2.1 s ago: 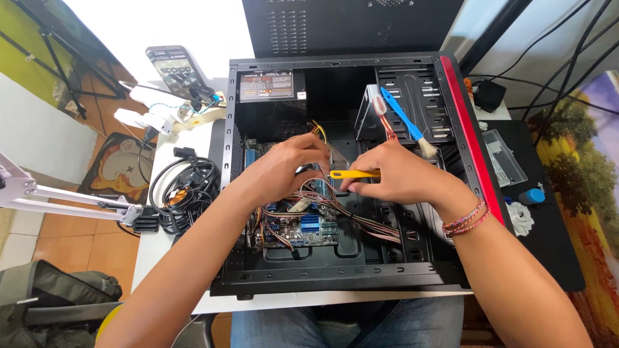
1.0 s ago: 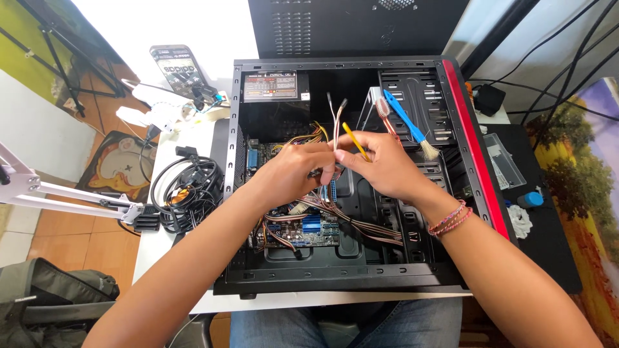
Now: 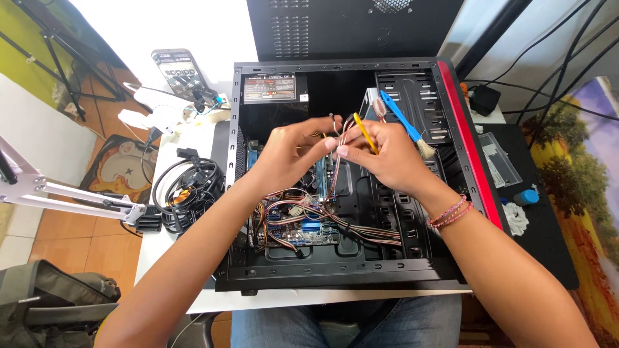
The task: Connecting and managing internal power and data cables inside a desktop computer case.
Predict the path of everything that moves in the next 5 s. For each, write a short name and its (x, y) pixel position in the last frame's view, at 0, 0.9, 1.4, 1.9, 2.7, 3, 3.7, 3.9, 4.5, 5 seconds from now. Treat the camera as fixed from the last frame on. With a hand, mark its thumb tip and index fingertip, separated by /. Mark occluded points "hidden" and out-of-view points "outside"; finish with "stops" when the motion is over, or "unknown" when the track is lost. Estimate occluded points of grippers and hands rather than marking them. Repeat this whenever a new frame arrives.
yellow utility knife: (366, 134) (423, 107) (414, 105) stops
red toothbrush: (381, 112) (381, 112) (393, 145) (377, 100) (360, 115) (360, 115) (355, 119) (357, 123) (356, 119) (352, 120)
bundle of thin connector wires: (339, 152) (339, 153) (335, 153) (333, 152) (324, 152) stops
left hand: (330, 145)/(336, 127) (343, 134)/(348, 128) (342, 145)/(340, 131) (338, 141)/(345, 128) (335, 128)/(339, 125) (334, 128)/(338, 128) (335, 130)/(339, 131) stops
right hand: (340, 149)/(341, 144) (422, 117)/(420, 95) (385, 133)/(396, 127) (383, 113)/(385, 113) (374, 126)/(363, 114) stops

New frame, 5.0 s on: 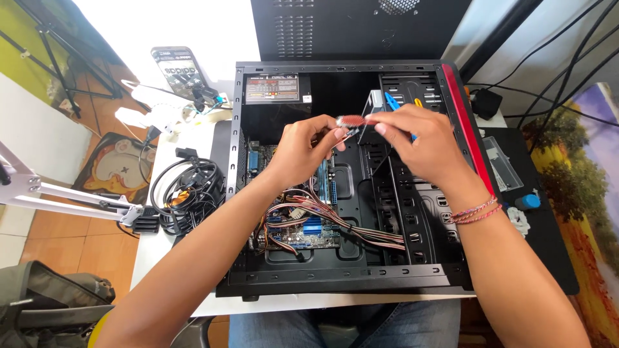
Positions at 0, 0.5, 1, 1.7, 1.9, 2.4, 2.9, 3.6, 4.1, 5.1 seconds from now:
left hand: (345, 131)/(345, 137) (345, 133)/(343, 140) (346, 134)/(342, 141) (348, 146)/(344, 144) (348, 147)/(344, 144) (348, 141)/(349, 138) stops
right hand: (378, 129)/(371, 118) (378, 130)/(371, 120) (379, 131)/(372, 121) (359, 134)/(365, 138) (358, 134)/(362, 137) (358, 135)/(360, 128) (368, 134)/(368, 123) (369, 134)/(370, 125) stops

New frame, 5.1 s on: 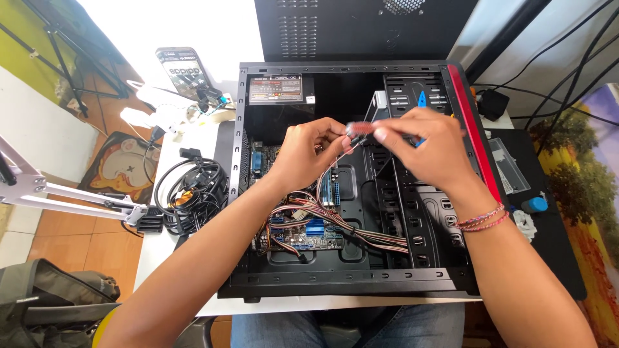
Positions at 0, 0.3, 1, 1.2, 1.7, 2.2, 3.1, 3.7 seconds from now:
bundle of thin connector wires: (335, 160) (335, 160) (341, 159) (351, 157) (341, 154) (339, 154) stops
left hand: (350, 140)/(349, 137) (350, 140)/(350, 138) (349, 138)/(353, 133) (348, 145)/(358, 128) (344, 139)/(355, 128) (342, 139)/(342, 103) (338, 148)/(354, 104) (335, 155)/(357, 106)
right hand: (379, 135)/(379, 124) (383, 132)/(384, 121) (365, 141)/(370, 127) (375, 133)/(381, 119) (385, 130)/(377, 119) (391, 125)/(396, 114) (393, 135)/(386, 124) (388, 146)/(380, 135)

